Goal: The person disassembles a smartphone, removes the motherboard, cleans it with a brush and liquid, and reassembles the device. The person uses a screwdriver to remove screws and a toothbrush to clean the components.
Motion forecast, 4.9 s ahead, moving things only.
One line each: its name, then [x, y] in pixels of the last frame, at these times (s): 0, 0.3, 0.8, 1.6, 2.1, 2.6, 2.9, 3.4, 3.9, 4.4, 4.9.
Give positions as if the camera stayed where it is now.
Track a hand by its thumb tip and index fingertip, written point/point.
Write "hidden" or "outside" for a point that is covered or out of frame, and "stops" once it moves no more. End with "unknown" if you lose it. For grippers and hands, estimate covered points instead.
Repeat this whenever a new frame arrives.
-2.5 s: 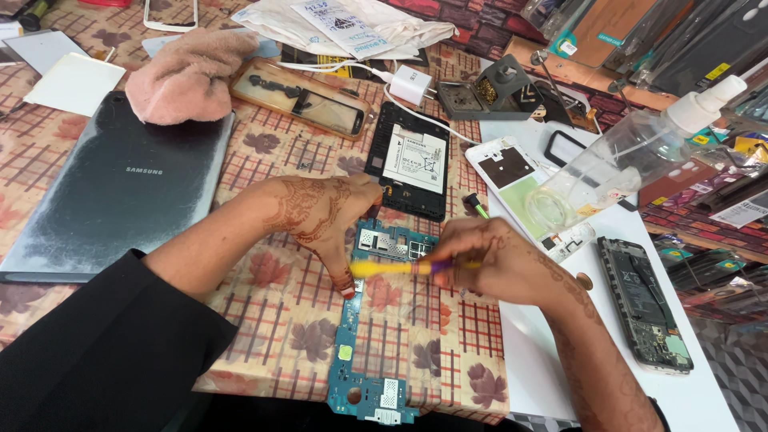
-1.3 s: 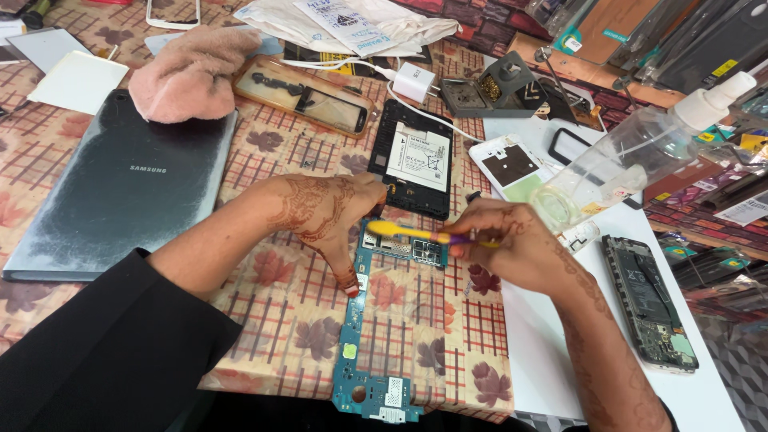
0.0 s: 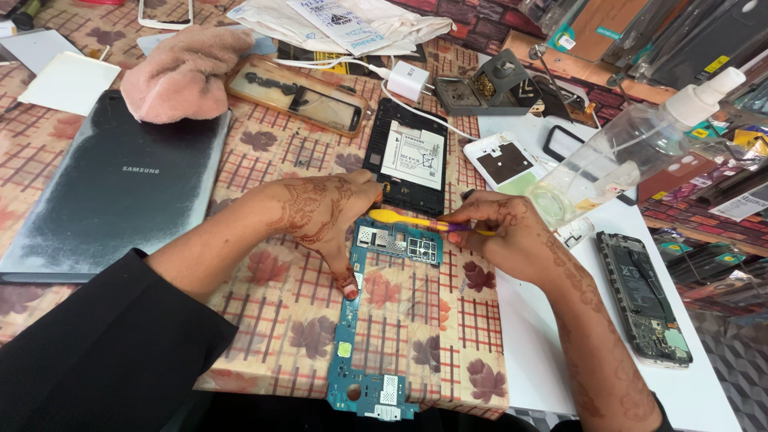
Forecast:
yellow and purple toothbrush: [433, 224] [442, 234] [405, 241] [419, 250] [413, 244] [458, 238] [440, 222] [450, 223] [476, 227] [460, 223] [493, 240]
blue C-shaped motherboard: [349, 308] [349, 309] [349, 308] [348, 309] [349, 307] [351, 307] [350, 307] [352, 299] [352, 293] stops
left hand: [340, 296]/[374, 202] [340, 297]/[369, 200] [340, 297]/[366, 203] [338, 296]/[366, 205] [339, 298]/[366, 202] [341, 295]/[362, 205] [345, 293]/[359, 208] [347, 281]/[359, 205] [347, 277]/[366, 206] [348, 274]/[376, 199] [347, 275]/[376, 202]
right hand: [451, 242]/[443, 222] [465, 249]/[452, 235] [431, 256]/[419, 243] [447, 263]/[435, 249] [442, 260]/[428, 241] [479, 251]/[467, 234] [463, 243]/[451, 219] [475, 241]/[461, 218] [494, 242]/[484, 225] [479, 242]/[469, 220] [514, 258]/[508, 244]

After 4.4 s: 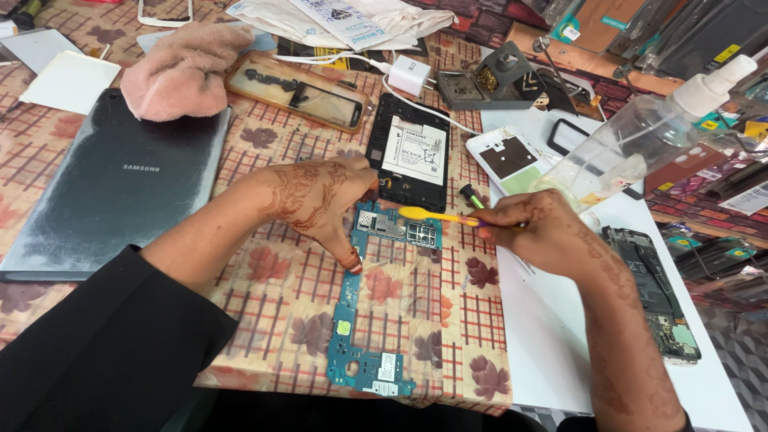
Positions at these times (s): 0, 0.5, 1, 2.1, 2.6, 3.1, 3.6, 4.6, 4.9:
yellow and purple toothbrush: [463, 220] [497, 237] [493, 235] [473, 235] [478, 217] [478, 233] [496, 191] [480, 219] [479, 220]
left hand: [351, 271]/[379, 196] [350, 272]/[379, 198] [350, 272]/[381, 196] [351, 270]/[373, 195] [352, 271]/[372, 194] [349, 267]/[368, 197] [380, 276]/[413, 223] [401, 212]/[397, 205] [403, 217]/[395, 209]
right hand: [483, 239]/[473, 216] [519, 255]/[513, 241] [517, 254]/[510, 239] [496, 249]/[484, 230] [496, 243]/[483, 225] [498, 254]/[484, 237] [510, 211]/[508, 194] [509, 222]/[494, 211] [506, 225]/[494, 214]

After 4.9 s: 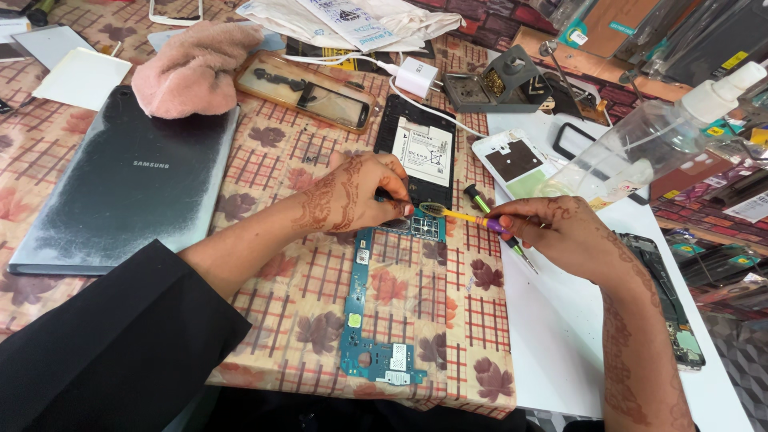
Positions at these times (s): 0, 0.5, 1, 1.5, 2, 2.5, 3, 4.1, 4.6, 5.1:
yellow and purple toothbrush: [481, 221] [482, 215] [444, 211] [497, 220] [495, 218] [496, 236] [468, 211] [463, 212] [452, 217] [419, 206]
left hand: [405, 217]/[397, 210] [386, 220]/[376, 201] [370, 245]/[370, 197] [370, 244]/[370, 196] [371, 243]/[370, 202] [371, 243]/[370, 202] [370, 244]/[370, 200] [371, 245]/[370, 196] [368, 247]/[368, 196] [358, 251]/[367, 182]
right hand: [508, 226]/[496, 215] [506, 232]/[494, 211] [465, 226]/[458, 211] [516, 231]/[509, 218] [509, 226]/[502, 218] [514, 242]/[505, 233] [487, 225]/[479, 212] [480, 229]/[472, 216] [470, 230]/[462, 214] [441, 224]/[428, 207]

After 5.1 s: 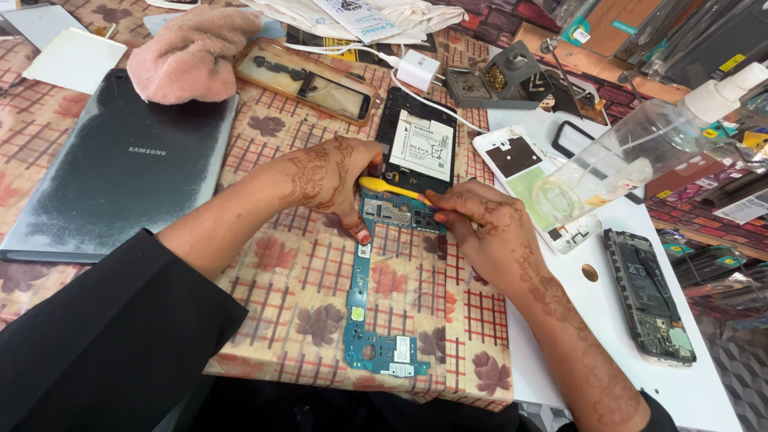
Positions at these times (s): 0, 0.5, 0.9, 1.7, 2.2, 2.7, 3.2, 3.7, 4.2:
yellow and purple toothbrush: [422, 199] [422, 208] [456, 210] [460, 204] [431, 207] [433, 239] [439, 237] [459, 202] [468, 228]
left hand: [359, 243]/[370, 175] [360, 247]/[368, 184] [348, 261]/[368, 187] [368, 280]/[388, 180] [366, 269]/[374, 182] [359, 271]/[384, 198] [347, 278]/[382, 192] [348, 276]/[387, 177] [348, 278]/[384, 184]
right hand: [444, 218]/[432, 200] [445, 225]/[436, 213] [471, 226]/[465, 211] [477, 217]/[469, 199] [453, 225]/[443, 215] [456, 250]/[444, 241] [458, 250]/[452, 240] [474, 232]/[466, 222] [488, 239]/[480, 229]

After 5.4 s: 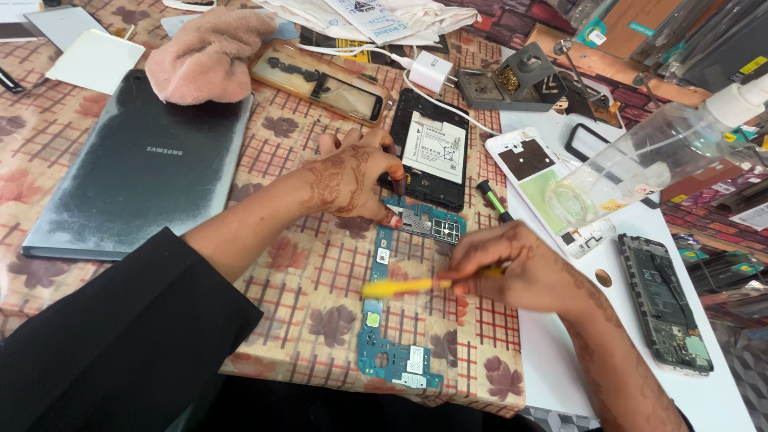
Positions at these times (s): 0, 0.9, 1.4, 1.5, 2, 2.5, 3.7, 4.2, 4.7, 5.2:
yellow and purple toothbrush: [437, 282] [428, 277] [434, 332] [434, 321] [424, 301] [482, 323] [467, 310] [487, 279] [513, 203] [496, 179]
left hand: [392, 236]/[394, 195] [392, 244]/[389, 196] [392, 243]/[388, 196] [393, 242]/[390, 196] [392, 244]/[388, 197] [391, 242]/[389, 197] [393, 241]/[392, 196] [398, 239]/[395, 192] [400, 243]/[396, 200] [407, 226]/[422, 186]
right hand: [459, 293]/[450, 283] [458, 305]/[441, 293] [464, 327]/[446, 315] [466, 330]/[448, 318] [462, 308]/[440, 300] [504, 328]/[484, 316] [491, 319]/[478, 309] [506, 282]/[488, 267] [534, 208]/[525, 201] [481, 210]/[479, 186]

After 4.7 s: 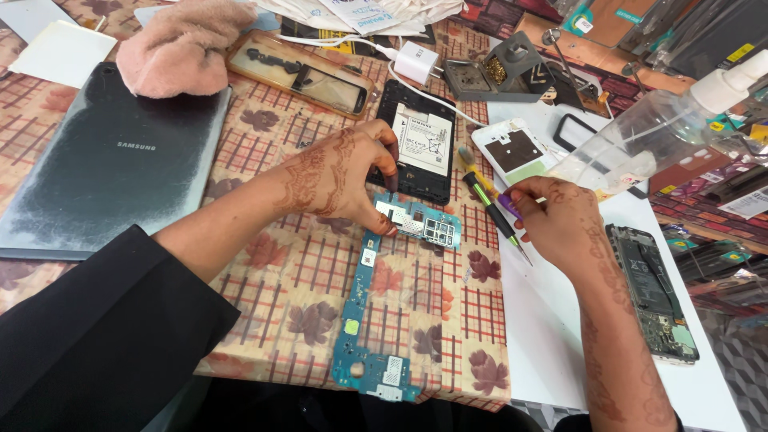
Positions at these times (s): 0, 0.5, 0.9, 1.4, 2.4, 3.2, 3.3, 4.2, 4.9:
yellow and purple toothbrush: [497, 194] [473, 169] stops
blue C-shaped motherboard: [362, 281] [361, 267] [406, 263] [471, 266] [493, 246] [465, 239] [461, 232] [457, 217] [457, 187]
left hand: [386, 238]/[382, 195] [393, 220]/[408, 180] [410, 194]/[434, 175] [412, 229]/[435, 194] [403, 177]/[397, 178] [408, 175]/[419, 171] [406, 170]/[416, 166] [401, 157]/[409, 149] [394, 130]/[404, 123]
right hand: [522, 200]/[513, 193] [468, 203]/[465, 179] [432, 248]/[434, 197] [454, 245]/[454, 196] [506, 166]/[482, 167] [481, 188]/[472, 168] [475, 192]/[465, 174] [458, 237]/[448, 222] [449, 278]/[438, 249]

